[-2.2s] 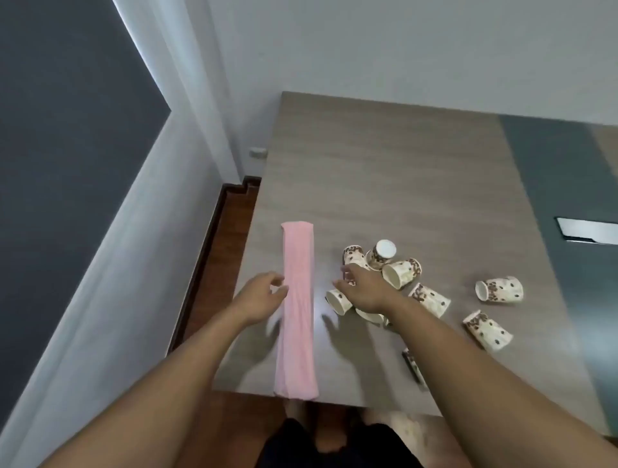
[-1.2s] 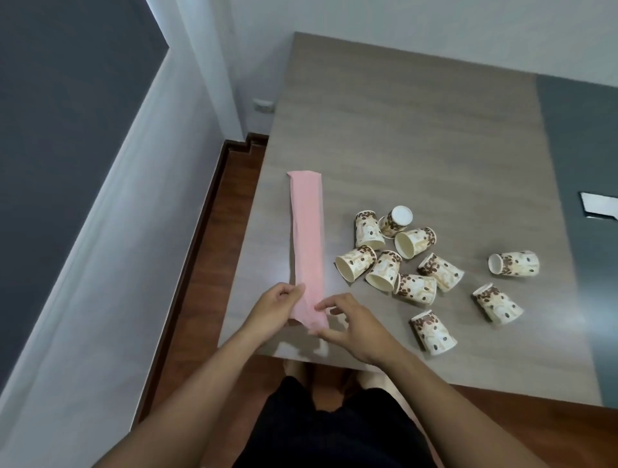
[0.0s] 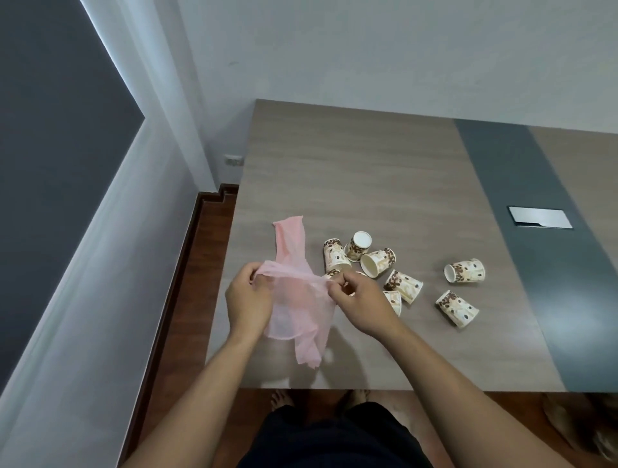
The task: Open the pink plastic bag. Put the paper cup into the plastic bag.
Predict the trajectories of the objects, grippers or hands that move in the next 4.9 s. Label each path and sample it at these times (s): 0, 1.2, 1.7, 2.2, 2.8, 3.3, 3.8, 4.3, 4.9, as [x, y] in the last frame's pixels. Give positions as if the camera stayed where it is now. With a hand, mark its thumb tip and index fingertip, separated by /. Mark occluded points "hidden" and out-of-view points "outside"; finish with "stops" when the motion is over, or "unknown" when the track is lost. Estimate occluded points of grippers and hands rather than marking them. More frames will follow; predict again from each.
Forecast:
pink plastic bag: [295, 294] [300, 322] [283, 325] [289, 305] [302, 287] [300, 299] [296, 302] [307, 304] [327, 285]
patterned paper cup: [334, 276] [334, 276] [334, 276] [320, 280] [301, 286] [301, 309] [297, 313] [304, 316] [320, 314]
patterned paper cup: [356, 282] [356, 282] [356, 282] [356, 282] [356, 282] [355, 280] [355, 279] [368, 267] [301, 316]
left hand: [258, 274]/[269, 269] [237, 289]/[245, 282] [242, 284]/[251, 301] [242, 284]/[249, 319] [266, 253]/[281, 280] [263, 264]/[271, 294] [260, 275]/[263, 312] [266, 267]/[284, 281] [290, 251]/[309, 267]
right hand: [330, 284]/[339, 296] [325, 284]/[323, 291] [332, 274]/[324, 269] [327, 283]/[322, 273] [297, 282]/[308, 289] [343, 265]/[343, 280] [363, 297]/[345, 279] [376, 269]/[379, 266] [311, 309]/[305, 305]

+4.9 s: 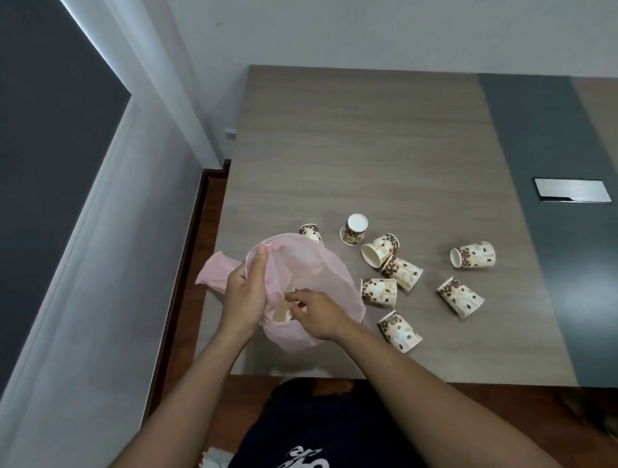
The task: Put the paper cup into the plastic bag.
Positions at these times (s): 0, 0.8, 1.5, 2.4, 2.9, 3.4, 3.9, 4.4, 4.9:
pink plastic bag: [299, 285] [305, 303] [281, 303] [298, 300] [300, 288] [281, 274] [325, 290] [362, 294] [370, 299]
patterned paper cup: [289, 317] [313, 313] hidden [315, 289] [313, 282] hidden hidden hidden hidden
patterned paper cup: [284, 310] [288, 335] hidden [302, 315] [313, 297] [263, 310] [334, 321] [434, 310] [451, 304]
patterned paper cup: [399, 331] [395, 332] [277, 325] [296, 305] [304, 302] [321, 301] [336, 300] [367, 297] [372, 292]
patterned paper cup: [379, 291] [379, 291] [379, 291] [379, 277] [348, 285] [308, 289] [357, 290] [419, 280] [428, 273]
patterned paper cup: [460, 297] [460, 297] [460, 297] [460, 297] [460, 297] [460, 297] [460, 297] [456, 292] [431, 278]
left hand: [259, 248]/[282, 264] [259, 266]/[278, 282] [235, 256]/[261, 271] [249, 246]/[270, 257] [266, 232]/[284, 256] [241, 225]/[264, 228] [263, 246]/[277, 248] [356, 279]/[328, 277] [323, 272]/[329, 303]
right hand: [293, 304]/[288, 298] [388, 346]/[409, 331] [266, 338]/[273, 312] [382, 285]/[381, 282] [361, 277]/[357, 287] [322, 280]/[316, 279] [364, 330]/[377, 280] [457, 303]/[473, 287] [441, 281]/[446, 284]

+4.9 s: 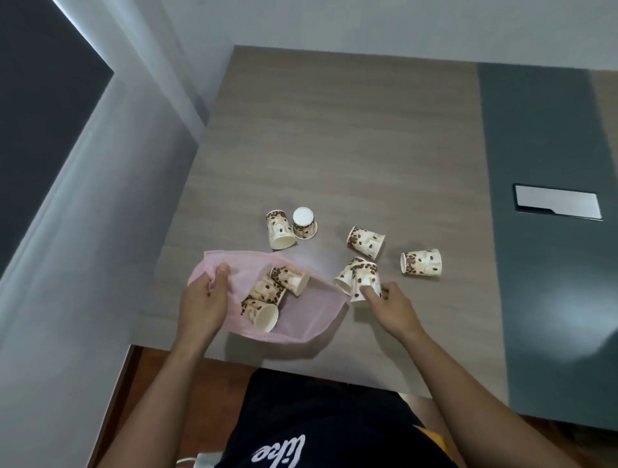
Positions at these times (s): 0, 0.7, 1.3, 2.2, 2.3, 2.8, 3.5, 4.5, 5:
pink plastic bag: [270, 297] [253, 287] [260, 285] [241, 266] [242, 264] [279, 274] [293, 277] [285, 263] [283, 266]
patterned paper cup: [262, 315] [254, 313] [254, 309] [238, 299] [239, 296] [284, 297] hidden hidden hidden
patterned paper cup: [290, 279] [245, 269] [253, 265] [278, 266] [281, 266] [293, 266] [318, 263] [298, 258] [288, 255]
patterned paper cup: [365, 282] [257, 291] [245, 289] [254, 280] [255, 280] [259, 275] hidden hidden hidden
patterned paper cup: [348, 276] [348, 276] [334, 265] [269, 274] [271, 271] [280, 267] [297, 277] hidden hidden
patterned paper cup: [421, 262] [421, 262] [421, 262] [421, 262] [421, 262] [421, 262] [420, 261] [285, 284] [276, 264]
patterned paper cup: [366, 242] [366, 242] [366, 242] [366, 242] [366, 242] [366, 242] [366, 242] [366, 242] [355, 224]
left hand: [221, 265]/[225, 296] [215, 245]/[226, 270] [214, 239]/[228, 262] [234, 230]/[255, 239] [230, 225]/[254, 236] [217, 230]/[233, 237] [234, 241]/[244, 245] [245, 220]/[267, 226] [228, 238]/[236, 242]
right hand: [361, 286]/[373, 290] [284, 272]/[285, 289] [329, 280]/[337, 260] [245, 286]/[258, 262] [247, 280]/[271, 254] [325, 315]/[333, 265] [411, 259]/[439, 251] [272, 260]/[272, 264] [350, 222]/[350, 229]

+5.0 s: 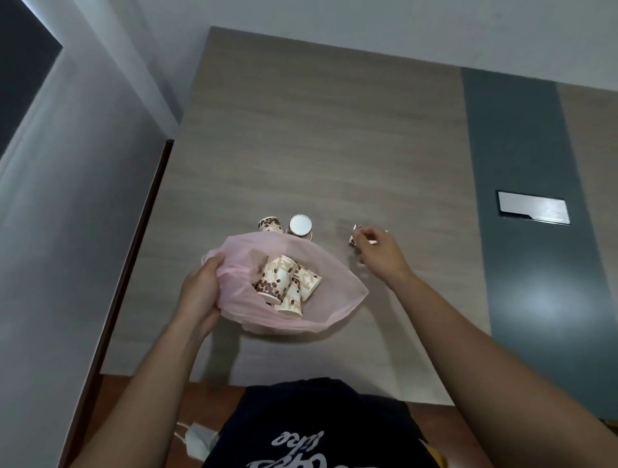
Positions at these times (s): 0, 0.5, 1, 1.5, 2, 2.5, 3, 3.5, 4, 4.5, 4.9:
pink plastic bag: [288, 284] [288, 278] [280, 279] [267, 284] [259, 287] [252, 285] [248, 283] [254, 281] [245, 287] [237, 285] [239, 279]
patterned paper cup: [307, 282] [308, 275] [302, 277] [296, 278] [290, 279] [286, 281] [282, 282] [278, 283] [274, 284] [265, 282] hidden
patterned paper cup: [362, 237] [367, 241] [293, 272] [256, 292] [238, 293] [232, 292] hidden hidden hidden hidden hidden
patterned paper cup: [300, 228] [300, 228] [300, 228] [300, 228] [298, 230] [310, 237] [255, 263] [252, 274] hidden hidden hidden
patterned paper cup: [270, 226] [270, 226] [270, 226] [270, 226] [270, 226] [270, 226] [270, 226] [270, 226] [279, 230] [271, 230] [238, 283]
left hand: [225, 255]/[234, 259] [227, 236]/[239, 245] [238, 236]/[251, 236] [206, 255]/[222, 253] [197, 270]/[210, 268] [186, 252]/[207, 256] [190, 240]/[225, 250] [193, 253]/[217, 257] [185, 265]/[210, 269] [172, 255]/[204, 257] [196, 245]/[224, 246]
right hand: [356, 234]/[354, 240] [372, 240]/[368, 243] [304, 273]/[303, 284] [270, 286]/[269, 300] [297, 232]/[294, 208] [307, 237]/[316, 220] [253, 262]/[260, 254] [261, 244]/[263, 259] [301, 239]/[297, 233] [303, 224]/[291, 232] [239, 282]/[233, 298]

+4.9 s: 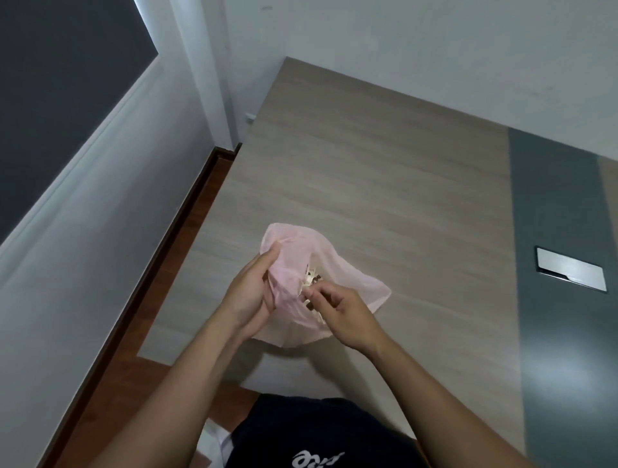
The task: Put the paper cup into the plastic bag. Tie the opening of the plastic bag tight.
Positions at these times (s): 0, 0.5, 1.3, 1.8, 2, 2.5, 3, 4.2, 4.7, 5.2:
pink plastic bag: [311, 285] [312, 248] [319, 258] [334, 256] [332, 254] [319, 256] [327, 254] [337, 325] [339, 329] [342, 314]
patterned paper cup: [312, 288] [308, 227] [321, 232] hidden hidden hidden hidden hidden hidden hidden
left hand: [280, 246]/[299, 251] [235, 197]/[260, 185] [221, 227]/[245, 215] [262, 235]/[264, 205] [248, 211]/[258, 208] [222, 192]/[234, 193] [224, 188]/[250, 182] [340, 282]/[344, 259] [353, 296]/[364, 308] [286, 257]/[306, 273]
right hand: [310, 287]/[302, 301] [367, 249]/[369, 236] [392, 246]/[401, 268] [411, 251]/[408, 256] [413, 251]/[422, 262] [432, 259]/[445, 264] [457, 250]/[445, 263] [386, 271]/[396, 287] [350, 317]/[355, 264] [404, 267]/[386, 300]

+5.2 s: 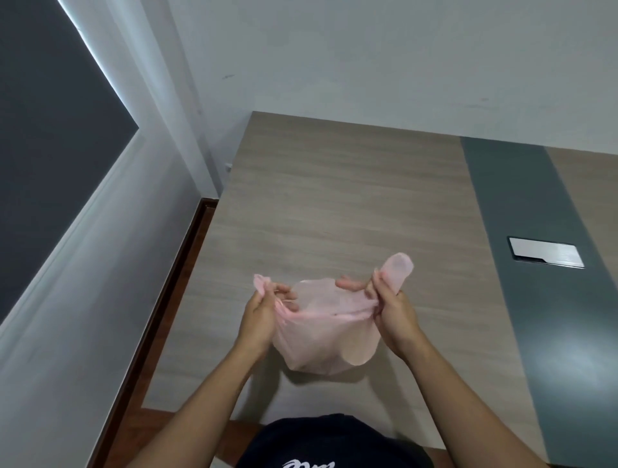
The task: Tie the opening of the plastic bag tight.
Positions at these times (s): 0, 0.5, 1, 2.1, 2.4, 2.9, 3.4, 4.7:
pink plastic bag: [324, 326] [320, 342] [320, 335] [318, 374] [317, 374] [317, 373] [317, 367] [317, 360]
left hand: [267, 283]/[288, 294] [277, 276]/[281, 281] [326, 303]/[313, 263] [318, 337]/[309, 330] [313, 348]/[305, 341] [316, 327]/[320, 334] [323, 308]/[334, 308] [313, 301]/[321, 314]
right hand: [371, 272]/[360, 304] [346, 286]/[334, 292] [336, 295]/[329, 312] [335, 354]/[328, 365] [334, 357]/[325, 368] [329, 344]/[317, 363] [324, 308]/[316, 345] [325, 306]/[325, 327]

